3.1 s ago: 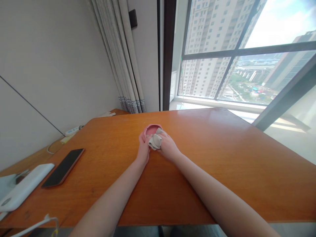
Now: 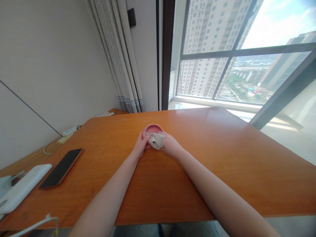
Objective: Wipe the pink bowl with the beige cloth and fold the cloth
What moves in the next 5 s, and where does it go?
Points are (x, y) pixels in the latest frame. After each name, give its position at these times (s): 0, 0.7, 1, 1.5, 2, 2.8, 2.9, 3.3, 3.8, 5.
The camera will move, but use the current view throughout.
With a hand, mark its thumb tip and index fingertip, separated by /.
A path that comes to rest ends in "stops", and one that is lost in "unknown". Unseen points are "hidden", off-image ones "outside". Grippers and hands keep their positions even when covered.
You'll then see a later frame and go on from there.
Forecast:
pink bowl: (154, 134) (146, 138) (144, 133) (155, 138) (153, 134) (157, 140) (158, 142) (150, 137) (153, 140) (153, 137)
beige cloth: (157, 140) (156, 134) (155, 132) (163, 132) (163, 131) (164, 132) (163, 132) (160, 132) hidden (162, 131)
left hand: (151, 134)/(149, 132) (149, 131)/(148, 125) (146, 130)/(147, 127) (149, 131)/(154, 129) (150, 131)/(153, 125) (149, 130)/(157, 130) (149, 131)/(158, 131) (149, 131)/(151, 126) (148, 131)/(152, 128) (148, 131)/(155, 128)
right hand: (155, 144)/(151, 139) (157, 140)/(156, 125) (153, 138)/(154, 126) (162, 133)/(159, 129) (160, 135)/(159, 126) (162, 133)/(159, 130) (162, 133)/(160, 130) (158, 137)/(160, 125) unknown

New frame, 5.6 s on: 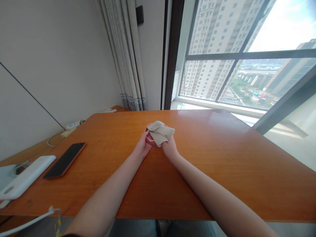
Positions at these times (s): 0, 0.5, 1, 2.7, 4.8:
pink bowl: (152, 138) (159, 141) (156, 136) (150, 135) (157, 135)
beige cloth: (160, 133) (165, 132) (164, 132) (158, 133) (168, 128)
left hand: (151, 130)/(152, 125) (156, 133)/(158, 131) (157, 134)/(156, 126) (147, 130)/(145, 128) (152, 129)/(156, 128)
right hand: (159, 136)/(160, 126) (163, 132)/(161, 130) (161, 133)/(163, 126) (159, 135)/(157, 129) (166, 130)/(163, 125)

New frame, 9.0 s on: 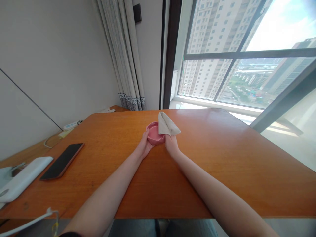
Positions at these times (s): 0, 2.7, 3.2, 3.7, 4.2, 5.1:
pink bowl: (156, 133) (145, 131) (153, 133) (169, 126) (206, 127) (211, 130)
beige cloth: (167, 126) hidden (164, 138) (164, 138) (164, 138) (160, 137)
left hand: (151, 128)/(155, 126) (140, 129)/(141, 127) (148, 131)/(148, 128) (155, 134)/(156, 133) (160, 143)/(161, 143) (159, 142)/(157, 145)

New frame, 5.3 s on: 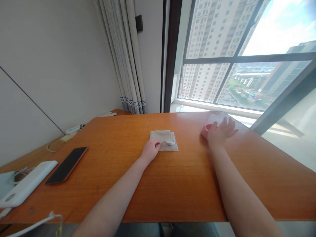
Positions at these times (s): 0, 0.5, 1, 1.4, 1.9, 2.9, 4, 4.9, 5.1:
beige cloth: (164, 140) (157, 139) stops
left hand: (161, 144)/(161, 148) (142, 135)/(144, 136) (141, 138)/(140, 135) (135, 140)/(133, 136) (134, 141)/(135, 136) (153, 142)/(151, 136) (140, 141)/(138, 138) (163, 144)/(165, 137) (162, 142)/(163, 137)
right hand: (215, 124)/(224, 118) (165, 145)/(163, 137) (172, 140)/(171, 134) (176, 139)/(175, 135) (178, 140)/(174, 136) (166, 141)/(169, 134) (165, 142)/(167, 137) (164, 142)/(162, 138) (167, 142)/(168, 137)

